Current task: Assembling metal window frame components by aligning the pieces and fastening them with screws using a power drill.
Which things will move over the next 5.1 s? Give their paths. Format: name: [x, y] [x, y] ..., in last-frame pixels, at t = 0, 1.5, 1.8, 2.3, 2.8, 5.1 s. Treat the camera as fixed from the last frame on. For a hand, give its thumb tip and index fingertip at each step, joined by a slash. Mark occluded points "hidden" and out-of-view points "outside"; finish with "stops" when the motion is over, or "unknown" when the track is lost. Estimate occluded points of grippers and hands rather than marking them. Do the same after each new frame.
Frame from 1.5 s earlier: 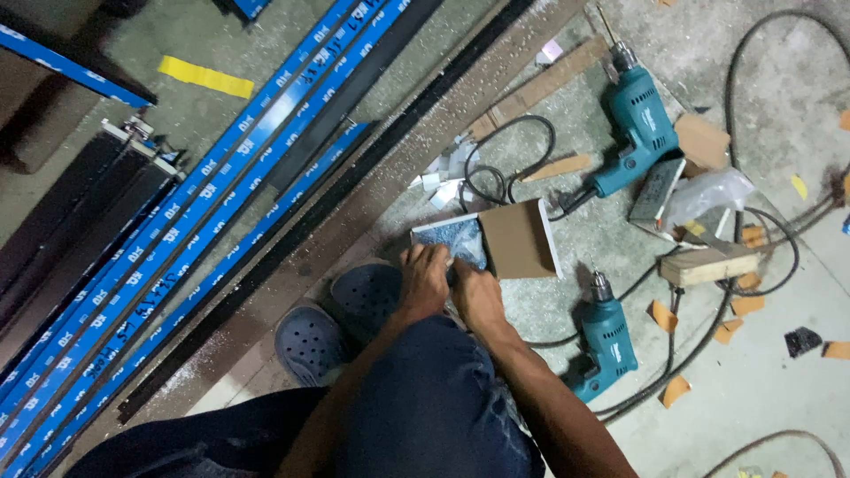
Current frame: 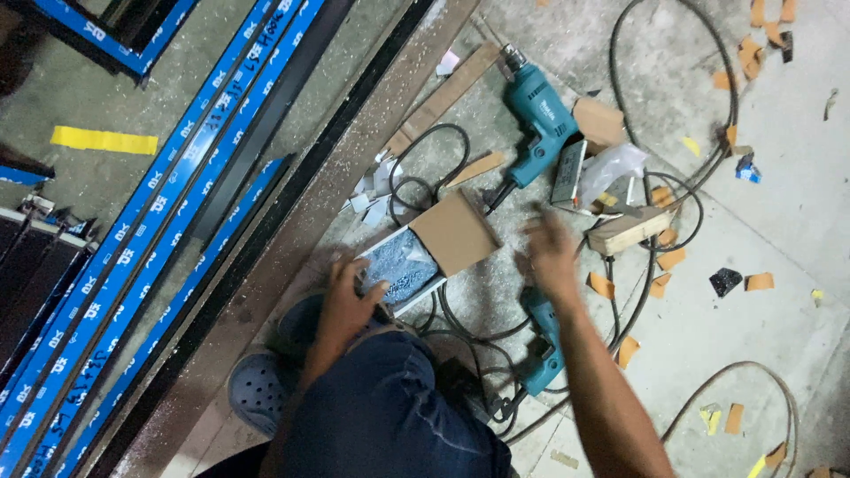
black metal frame profile with blue film: [159, 319] outside [94, 447] [102, 432] outside outside
left hand: [388, 285]/[367, 265] [181, 347]/[159, 334] [157, 356]/[142, 350] [154, 358]/[135, 361] [165, 358]/[150, 347] outside
right hand: [529, 233]/[532, 206] [333, 311]/[332, 297] [284, 301]/[281, 291] [252, 334]/[244, 328] [228, 288]/[220, 259] unknown

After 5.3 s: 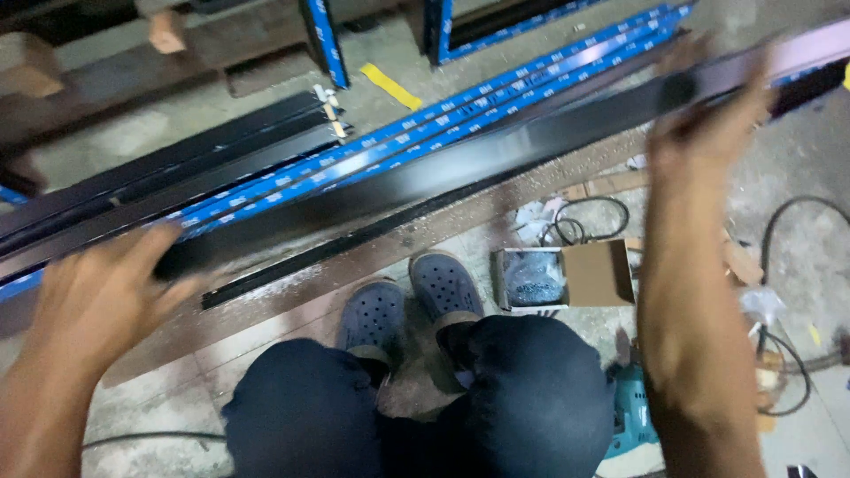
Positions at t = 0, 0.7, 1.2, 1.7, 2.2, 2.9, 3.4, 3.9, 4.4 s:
black metal frame profile with blue film: [385, 190] [259, 301] [256, 298] [261, 292] [235, 300] [253, 275] [270, 275] [237, 273] [259, 258]
small metal corner bracket: hidden hidden hidden hidden hidden hidden hidden [541, 231] [532, 215]
left hand: [202, 287]/[172, 235] [100, 391]/[95, 383] [88, 404]/[87, 374] [97, 387]/[95, 357] [57, 395]/[54, 369] [339, 272]/[340, 237] [339, 273]/[343, 231] [411, 234]/[400, 208] [426, 220]/[412, 199]
right hand: [775, 49]/[748, 37] [464, 192]/[488, 192] [456, 199]/[487, 192] [479, 194]/[501, 193] [441, 206]/[464, 202] [431, 200]/[461, 202] [538, 231]/[536, 229] [550, 243]/[555, 248] [530, 216]/[537, 208]

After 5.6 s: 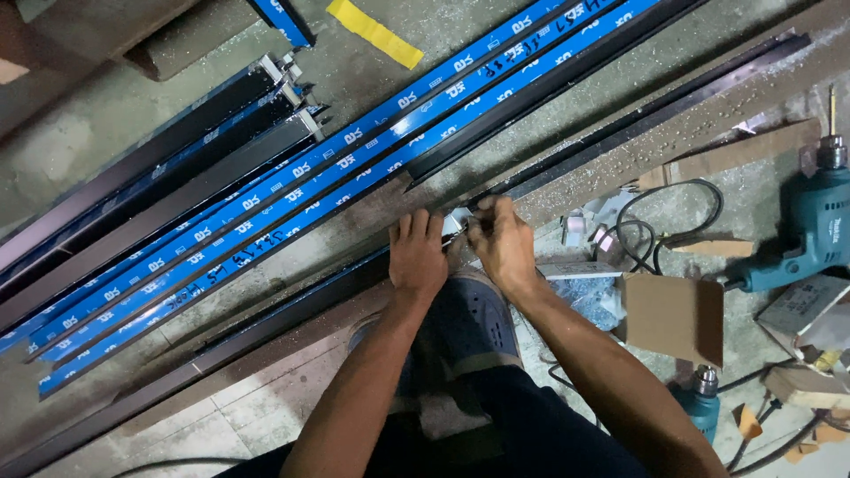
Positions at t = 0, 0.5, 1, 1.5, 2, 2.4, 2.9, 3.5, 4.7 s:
black metal frame profile with blue film: [199, 365] [254, 347] [302, 317] [217, 357] [215, 357] [212, 358] [250, 345] [215, 360] [199, 367]
short wooden wedge: [713, 247] [713, 247] [683, 244] [721, 256] [507, 207] [486, 211] stops
long wooden stick: [730, 153] [730, 153] [730, 153] [730, 153] [730, 153] [730, 153] [730, 153] [743, 155] [597, 232]
left hand: [447, 244]/[439, 216] [437, 245]/[441, 222] [463, 239]/[446, 212] stops
right hand: [470, 228]/[478, 207] [455, 240]/[467, 218] [701, 195]/[716, 178] [727, 270]/[743, 260] [525, 221]/[517, 192] [504, 217]/[487, 194] [509, 208]/[511, 173] [691, 195]/[700, 181] [581, 279]/[604, 227]

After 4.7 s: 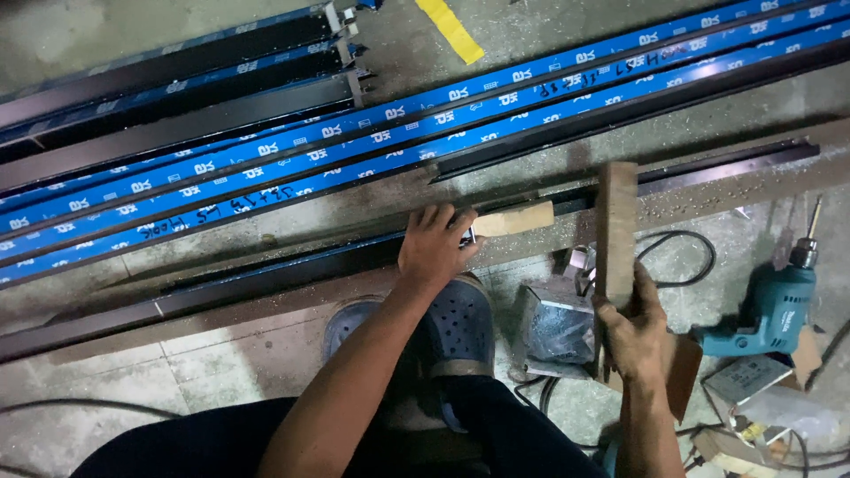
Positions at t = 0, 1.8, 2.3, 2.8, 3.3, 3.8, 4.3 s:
black metal frame profile with blue film: [179, 301] [245, 286] [174, 323] [172, 312] [172, 310] [180, 306] [178, 306]
teal power drill: [611, 458] [611, 458] hidden hidden hidden [561, 427] [550, 412]
long wooden stick: [615, 266] [715, 268] stops
left hand: [481, 239]/[472, 212] [382, 268]/[405, 219] [405, 259]/[403, 222] [397, 258]/[398, 224] [402, 264]/[399, 230] [405, 266]/[403, 227] [405, 266]/[404, 225]
right hand: [586, 306]/[617, 264] [648, 464]/outside unknown

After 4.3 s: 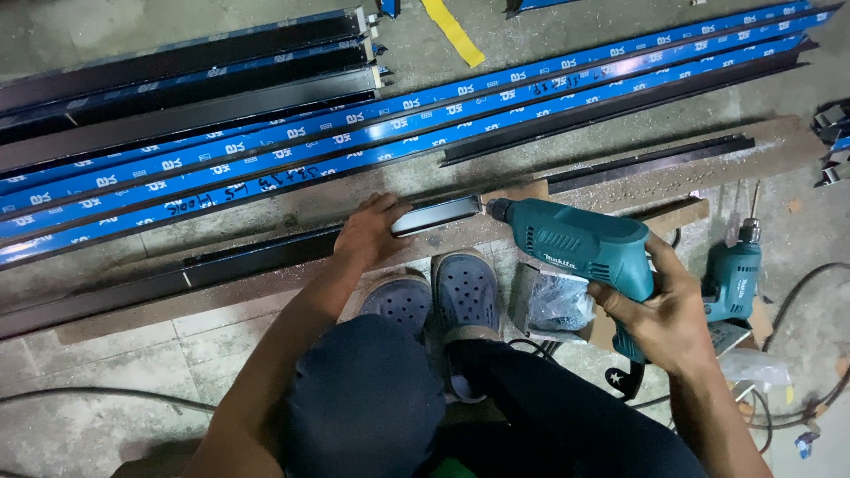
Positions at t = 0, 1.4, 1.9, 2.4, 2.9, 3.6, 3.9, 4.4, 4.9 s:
teal power drill: [587, 247] [566, 237] [559, 234] [525, 187] [541, 185] [554, 185] stops
right hand: [595, 292]/[619, 229] [580, 280]/[606, 221] [573, 277]/[597, 209] [536, 227]/[553, 164] [549, 228]/[570, 165] [561, 232]/[583, 161] stops

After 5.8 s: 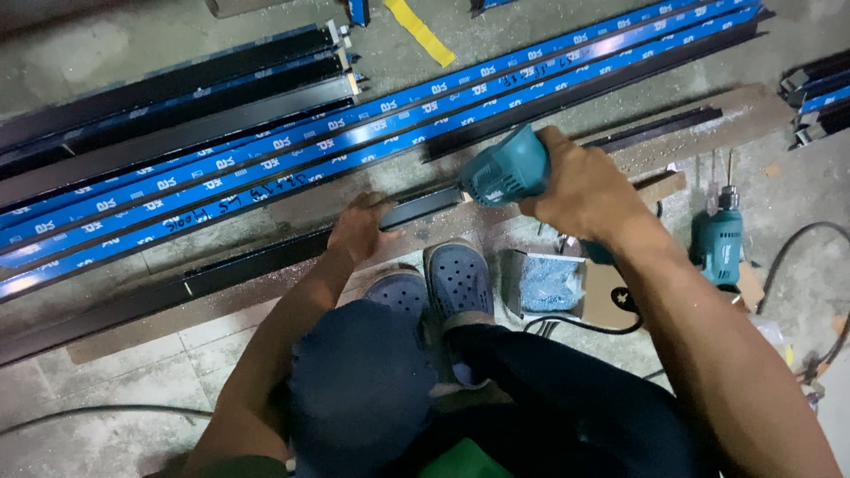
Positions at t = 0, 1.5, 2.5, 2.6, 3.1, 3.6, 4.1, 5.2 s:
teal power drill: [507, 170] [497, 168] [490, 171] [491, 171] [492, 174] [491, 174] [490, 174] [529, 178]
right hand: [524, 208]/[538, 146] [509, 206]/[526, 146] [513, 206]/[518, 151] [518, 206]/[520, 151] [522, 209]/[522, 151] [516, 209]/[522, 153] [520, 207]/[522, 158] [548, 222]/[560, 153]

